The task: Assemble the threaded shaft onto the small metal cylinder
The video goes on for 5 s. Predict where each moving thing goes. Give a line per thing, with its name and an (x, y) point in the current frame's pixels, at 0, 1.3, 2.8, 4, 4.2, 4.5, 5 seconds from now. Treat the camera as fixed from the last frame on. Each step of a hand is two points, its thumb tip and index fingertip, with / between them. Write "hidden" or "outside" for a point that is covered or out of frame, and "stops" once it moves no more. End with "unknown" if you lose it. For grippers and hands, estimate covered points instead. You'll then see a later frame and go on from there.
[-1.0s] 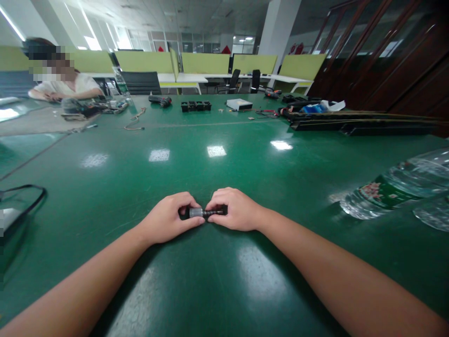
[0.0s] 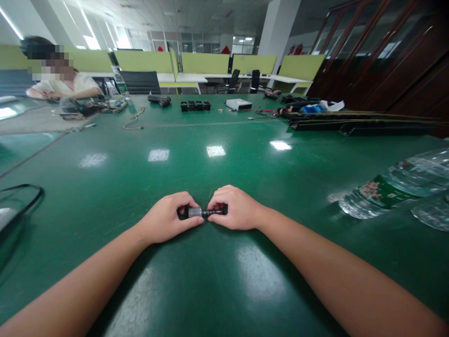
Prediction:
right hand: (210, 219)/(211, 215) (213, 218)/(214, 214) (219, 215)/(220, 212) (214, 217)/(207, 214) (213, 217)/(208, 214) (211, 220)/(206, 215) (209, 220)/(204, 215)

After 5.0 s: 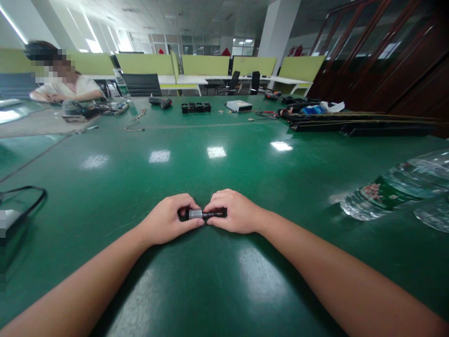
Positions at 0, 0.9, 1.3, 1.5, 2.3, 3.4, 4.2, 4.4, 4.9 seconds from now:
dark threaded shaft: (213, 214) (213, 215) (213, 214) (214, 214) (215, 214) (218, 212) (222, 208) (216, 210) (212, 213)
right hand: (209, 222)/(204, 216) (210, 222)/(209, 217) (211, 222)/(211, 218) (211, 221)/(211, 217) (213, 220)/(214, 217) (215, 219)/(216, 215) (219, 214)/(220, 212) (215, 215)/(210, 210) (213, 217)/(205, 212)

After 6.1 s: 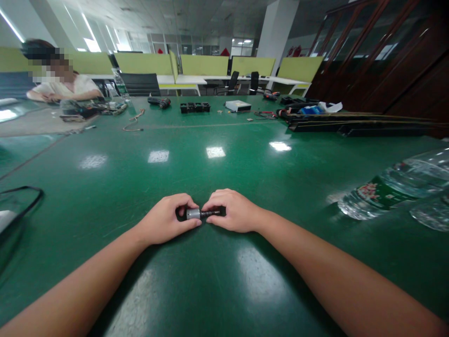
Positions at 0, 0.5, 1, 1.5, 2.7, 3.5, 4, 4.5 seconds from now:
dark threaded shaft: (211, 213) (211, 213) (211, 213) (212, 213) (213, 213) (216, 213) (221, 209) (222, 210)
right hand: (209, 220)/(203, 215) (210, 220)/(206, 216) (210, 221)/(208, 216) (211, 220)/(209, 216) (211, 218)/(212, 215) (213, 219)/(214, 215) (221, 214)/(221, 212) (221, 215)/(220, 213)

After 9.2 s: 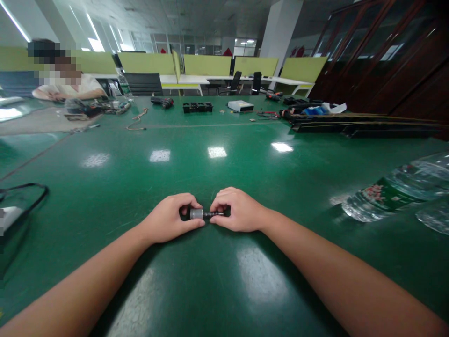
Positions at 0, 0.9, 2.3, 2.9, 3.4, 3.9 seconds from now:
dark threaded shaft: (215, 213) (216, 213) (224, 210) (224, 209) (214, 213) (214, 211)
right hand: (212, 220)/(213, 216) (214, 220)/(216, 216) (223, 215)/(224, 212) (220, 215)/(221, 212) (216, 217)/(209, 213) (215, 217)/(209, 215)

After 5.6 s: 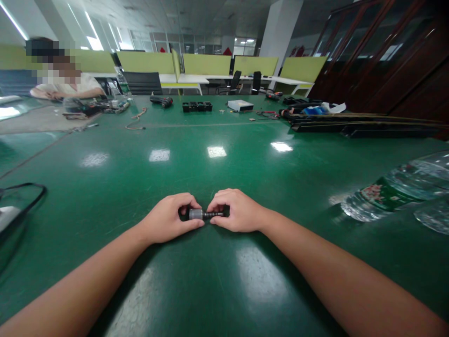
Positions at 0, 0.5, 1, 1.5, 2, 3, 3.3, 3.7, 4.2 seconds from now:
dark threaded shaft: (214, 214) (215, 214) (215, 215) (215, 214) (218, 213) (225, 206) (216, 211) stops
right hand: (213, 221)/(210, 217) (214, 222)/(212, 217) (214, 221)/(212, 217) (214, 221)/(214, 217) (215, 219)/(216, 215) (224, 210)/(224, 208) (216, 217)/(211, 212) (215, 218)/(208, 215) (213, 220)/(209, 216)

